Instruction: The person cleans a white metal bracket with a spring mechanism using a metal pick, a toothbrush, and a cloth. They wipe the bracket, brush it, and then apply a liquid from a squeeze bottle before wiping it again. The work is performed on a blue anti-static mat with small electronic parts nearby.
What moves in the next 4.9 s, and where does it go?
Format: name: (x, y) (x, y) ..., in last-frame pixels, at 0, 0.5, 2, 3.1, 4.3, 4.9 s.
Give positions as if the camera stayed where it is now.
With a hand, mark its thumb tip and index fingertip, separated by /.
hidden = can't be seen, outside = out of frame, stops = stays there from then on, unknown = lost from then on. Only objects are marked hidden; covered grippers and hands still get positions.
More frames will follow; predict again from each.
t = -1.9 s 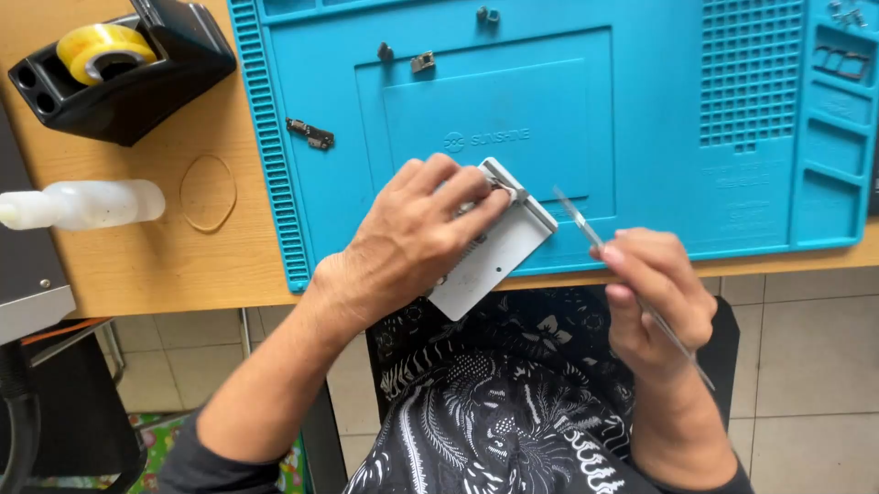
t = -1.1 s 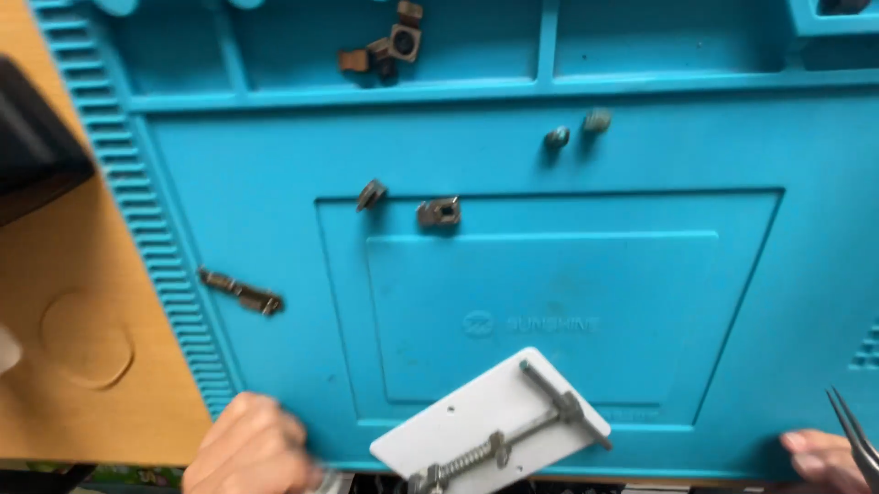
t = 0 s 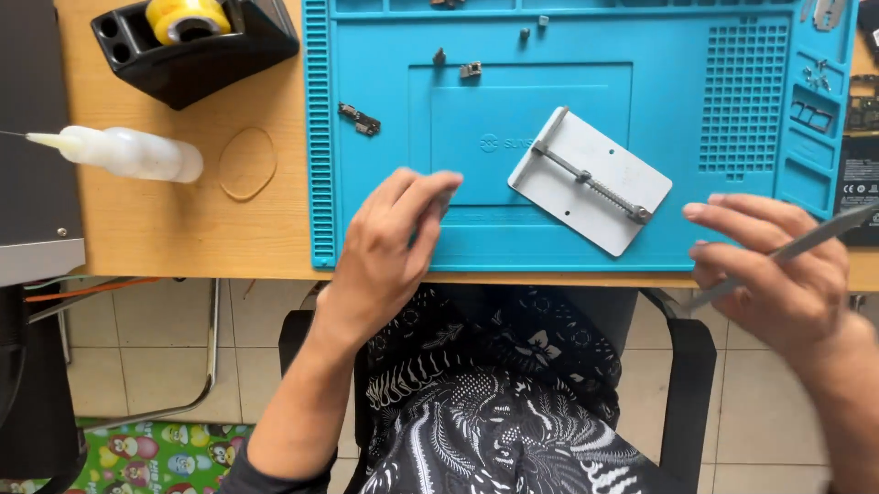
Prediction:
white metal bracket with spring: (589, 181) (615, 180) (634, 174) stops
metal tweezers (pick): (783, 254) (776, 182) (630, 272) (628, 276) (622, 270) (618, 271)
crumpled white cloth: (441, 204) hidden (509, 221) (512, 220) (523, 208) (523, 208)
left hand: (442, 201)/(459, 182) (549, 176)/(521, 168) (535, 211)/(527, 203) (536, 210)/(529, 208) (538, 205)/(556, 165) (540, 204)/(556, 165)
right hand: (701, 259)/(697, 252) (672, 197)/(713, 198) (620, 267)/(608, 246) (607, 261)/(600, 240) stops

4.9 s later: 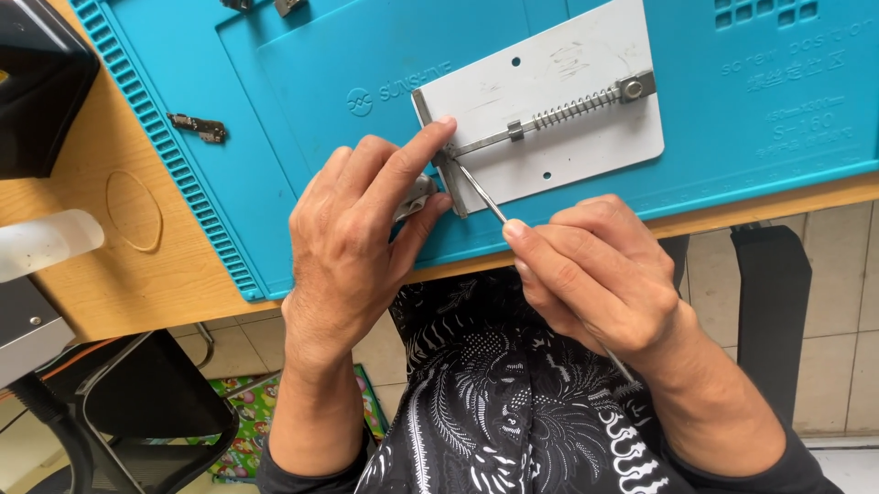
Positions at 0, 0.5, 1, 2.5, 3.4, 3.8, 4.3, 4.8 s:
metal tweezers (pick): (545, 272) (550, 206) (509, 155) (515, 158) (518, 165) (533, 165) (514, 166) (523, 165)
left hand: (443, 181)/(443, 124) (445, 187)/(420, 119) (440, 190)/(424, 136) stops
right hand: (523, 260)/(512, 225) (531, 265)/(514, 220) (520, 247)/(510, 206) (528, 242)/(516, 216) (538, 258)/(520, 217) (545, 250)/(531, 215) (533, 257)/(519, 217) (539, 248)/(521, 217)

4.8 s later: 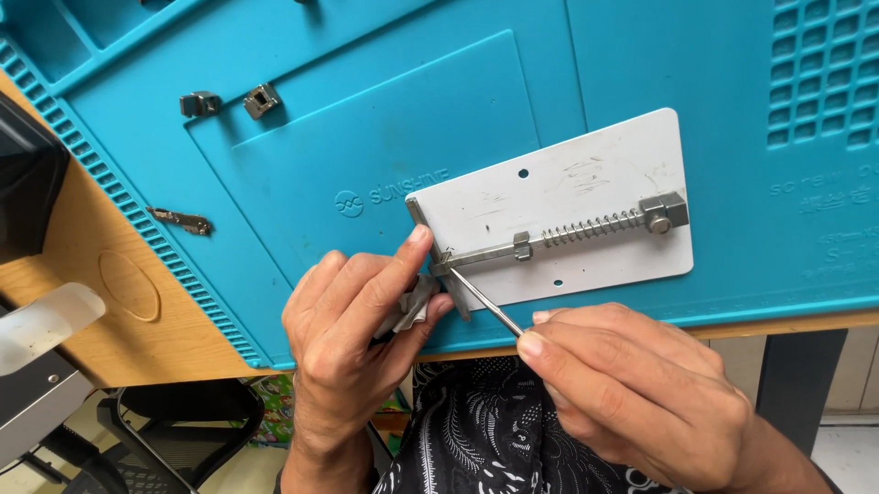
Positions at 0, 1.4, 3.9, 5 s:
white metal bracket with spring: (551, 220) (527, 291) (573, 356) (562, 322)
metal tweezers (pick): (532, 343) (651, 383) (657, 67) (657, 67)
crumpled white cloth: (411, 306) (469, 354) hidden (255, 249)
left hand: (444, 291)/(420, 234) (416, 378)/(441, 369) unknown
right hand: (551, 380)/(530, 343) (620, 411)/(576, 359) (661, 457)/(706, 406) outside/(762, 211)

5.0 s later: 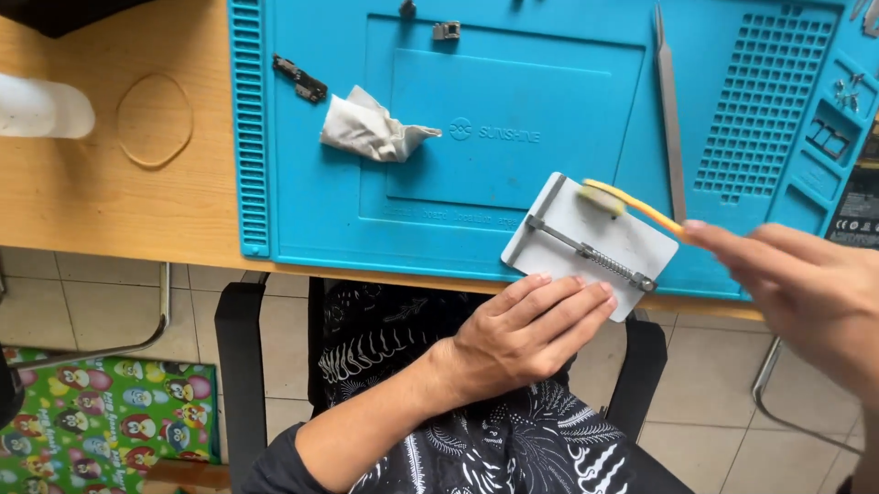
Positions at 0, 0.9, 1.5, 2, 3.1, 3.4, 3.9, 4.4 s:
white metal bracket with spring: (591, 247) (591, 244) (572, 229) stops
crumpled white cloth: (374, 129) (374, 129) (374, 129) (374, 129) (374, 129) (401, 156) (492, 206) (415, 153)
orange toothbrush: (666, 222) (613, 272) (610, 337) (565, 373) (611, 323) (629, 291) (687, 199) (657, 130)
left hand: (588, 315)/(608, 302) (575, 320)/(594, 308) (561, 355)/(558, 356) (464, 327)/(467, 338) (463, 249)/(528, 146) (420, 174)/(387, 168) (467, 238)/(482, 237) (398, 224)/(406, 190)
right hand: (735, 253)/(691, 219) (690, 295)/(626, 267) (671, 367)/(627, 312) (637, 388)/(600, 365) (628, 358)/(621, 328) (642, 332)/(647, 301) (669, 249)/(688, 210) (580, 228)/(609, 180)

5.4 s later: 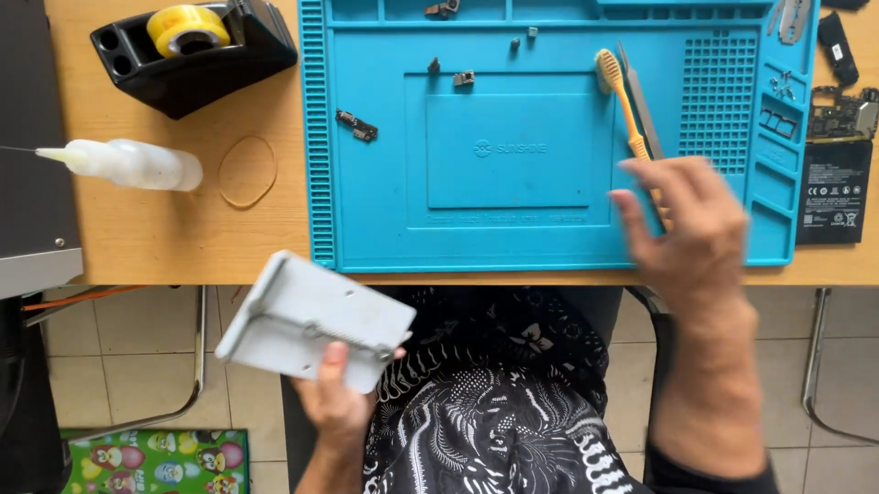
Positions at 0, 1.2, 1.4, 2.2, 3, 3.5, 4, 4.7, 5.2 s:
white metal bracket with spring: (316, 324) (65, 480) (79, 446) (91, 447) (113, 421) (97, 441) (89, 452) (80, 483) (111, 412)
orange toothbrush: (633, 134) (530, 217) (443, 327) (504, 325) (461, 388) (465, 372) (475, 330) (422, 340) (509, 368)
left hand: (340, 346)/(306, 299) (97, 487)/(60, 454) (98, 466)/(57, 422) (124, 466)/(102, 471) (158, 437)/(91, 417) (120, 444)/(51, 430) (87, 468)/(24, 433) (115, 487)/(34, 455) (120, 433)/(61, 382)
right hand: (605, 206)/(613, 182) (592, 247)/(551, 232) (542, 337)/(511, 302) (558, 383)/(529, 357) (531, 400)/(512, 384) (536, 389)/(515, 363) (529, 370)/(507, 356) (487, 338)/(455, 328) (580, 402)/(561, 377)

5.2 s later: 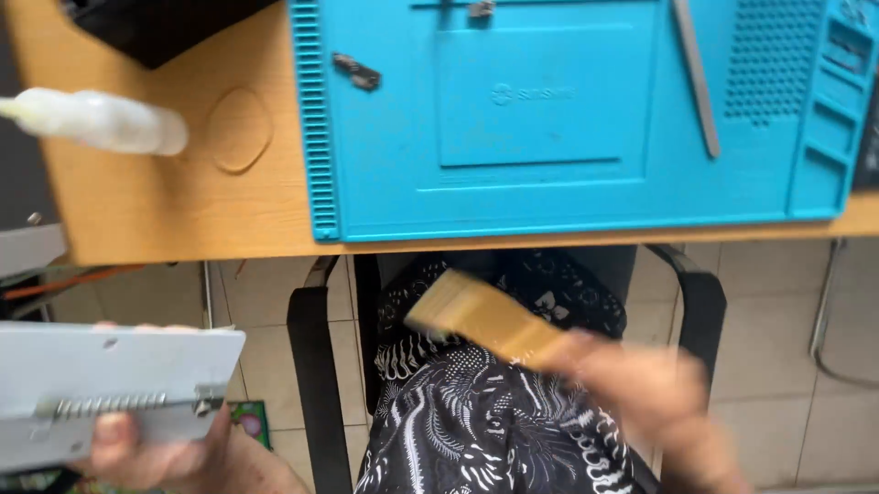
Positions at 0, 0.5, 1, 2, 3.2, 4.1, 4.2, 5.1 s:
white metal bracket with spring: (103, 395) (91, 444) (75, 460) (320, 306) (515, 190) (509, 183) (507, 185) (501, 179)
metal tweezers (pick): (694, 66) (694, 66) (694, 66) (694, 66) (694, 66) (694, 66) (694, 66) (603, 105)
crumpled white cloth: hidden hidden hidden hidden (427, 226) (453, 164) stops
orange toothbrush: (529, 340) (565, 287) (591, 219) (531, 143) (602, 65) (621, 41) (616, 47) (616, 47)
left hand: (114, 417)/(45, 364) (104, 464)/(33, 420) (104, 463)/(68, 389) (334, 331)/(323, 285) (438, 206)/(438, 202) (470, 197)/(476, 164) (469, 195)/(474, 162) (458, 185)/(466, 154)
right hand: (606, 374)/(585, 348) (594, 378)/(558, 344) (574, 296)/(560, 276) (589, 161)/(575, 144) (662, 85)/(667, 81) (696, 27)/(702, 21) (663, 52)/(693, 28) (565, 115)/(546, 118)

